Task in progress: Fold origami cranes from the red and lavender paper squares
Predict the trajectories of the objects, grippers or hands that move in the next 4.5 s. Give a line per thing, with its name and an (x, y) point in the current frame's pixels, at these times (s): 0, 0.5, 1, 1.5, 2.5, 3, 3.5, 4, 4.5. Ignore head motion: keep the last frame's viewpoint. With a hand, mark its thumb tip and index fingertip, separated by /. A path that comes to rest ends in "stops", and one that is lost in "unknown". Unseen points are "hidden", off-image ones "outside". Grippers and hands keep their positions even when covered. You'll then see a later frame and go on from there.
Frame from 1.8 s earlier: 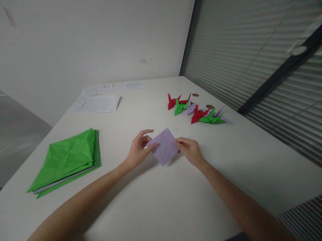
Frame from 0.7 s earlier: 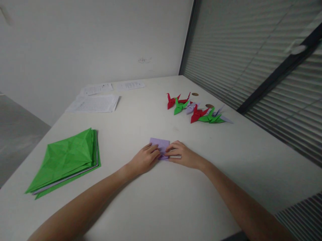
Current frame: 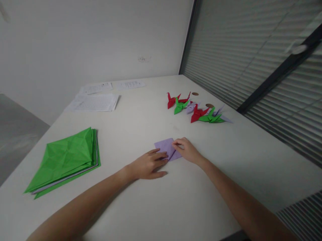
left hand: (166, 175)/(169, 163) (165, 175)/(168, 168) (159, 171)/(166, 171) (158, 167)/(165, 171) (156, 168)/(168, 167) (158, 167)/(169, 168) (156, 167)/(171, 161) (158, 166)/(171, 167) (159, 168)/(171, 164)

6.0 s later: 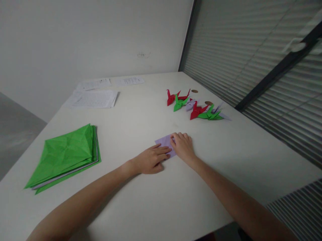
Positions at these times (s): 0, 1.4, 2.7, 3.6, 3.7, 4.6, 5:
left hand: (160, 166)/(170, 160) (167, 161)/(164, 151) (164, 159)/(166, 149) (164, 160)/(168, 148) (164, 160)/(167, 148) (165, 159)/(166, 149) (160, 151)/(162, 148)
right hand: (172, 139)/(172, 139) (169, 148)/(166, 148) (172, 140)/(169, 137) (169, 143)/(166, 143) (169, 144)/(163, 143) (167, 147)/(160, 144) (166, 148)/(159, 146)

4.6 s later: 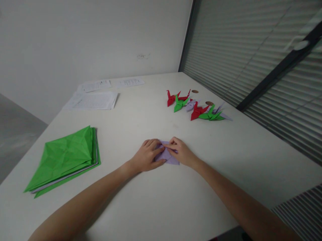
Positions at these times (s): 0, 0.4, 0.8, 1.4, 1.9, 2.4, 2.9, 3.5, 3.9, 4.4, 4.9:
left hand: (165, 161)/(166, 150) (161, 153)/(162, 150) (160, 154)/(162, 147) (161, 155)/(162, 147) (160, 155)/(162, 147) (165, 158)/(164, 148) stops
right hand: (167, 149)/(161, 146) (166, 150)/(160, 148) (167, 151)/(160, 148) (167, 152)/(161, 149) (168, 152)/(161, 150) (170, 155)/(164, 156) (170, 155)/(166, 159) (176, 160)/(165, 155) (172, 171)/(166, 154) (172, 173)/(166, 154) (173, 175)/(167, 155)

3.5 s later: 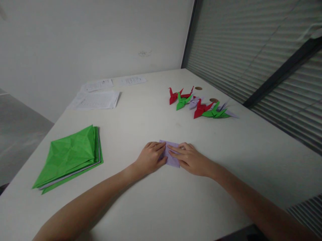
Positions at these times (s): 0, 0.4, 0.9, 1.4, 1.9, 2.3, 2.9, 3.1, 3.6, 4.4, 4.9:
folded lavender paper square: (170, 153) (170, 153) (170, 153) (170, 153) (171, 153) (168, 149) (169, 148) (170, 150) (164, 143) (169, 144) (169, 143)
left hand: (166, 158)/(167, 148) (167, 158)/(169, 147) (166, 157)/(168, 148) (167, 157)/(171, 148) (168, 158)/(171, 149) (170, 167)/(172, 152) (163, 148)/(159, 131) (163, 151)/(168, 141) (163, 150)/(164, 149) (169, 170)/(171, 155) (167, 169)/(170, 160)
right hand: (178, 159)/(167, 154) (175, 170)/(168, 153) (174, 172)/(168, 153) (175, 174)/(169, 154) (176, 167)/(172, 156) (178, 157)/(171, 155) (171, 141)/(172, 141) (172, 143)/(173, 143) (172, 160)/(166, 150) (176, 141)/(174, 141) (176, 140)/(174, 141)

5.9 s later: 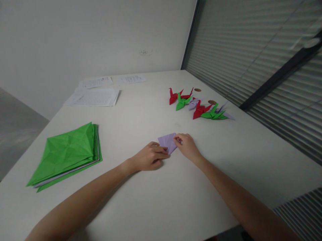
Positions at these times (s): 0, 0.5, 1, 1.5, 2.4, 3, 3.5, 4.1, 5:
left hand: (160, 160)/(171, 159) (161, 161)/(169, 160) (160, 159)/(171, 159) (160, 159)/(170, 160) (165, 163)/(174, 155) (171, 167)/(174, 154) (171, 167)/(173, 155) (171, 167)/(173, 155) (172, 165)/(169, 151)
right hand: (174, 140)/(173, 141) (175, 139)/(173, 141) (175, 139)/(174, 141) (175, 139)/(174, 141) (175, 139)/(173, 141) (174, 139)/(173, 141) (174, 139)/(174, 140) (171, 148)/(174, 135) (175, 140)/(172, 136)

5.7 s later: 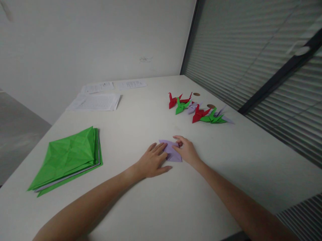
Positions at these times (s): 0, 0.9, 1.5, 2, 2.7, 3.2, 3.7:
left hand: (171, 169)/(167, 158) (169, 162)/(166, 147) (169, 163)/(165, 146) (168, 162)/(165, 147) stops
right hand: (173, 146)/(172, 138) (171, 145)/(165, 142) (172, 146)/(164, 145) (172, 148)/(164, 148) (172, 149)/(164, 147) (176, 151)/(166, 146) (175, 153)/(165, 147)

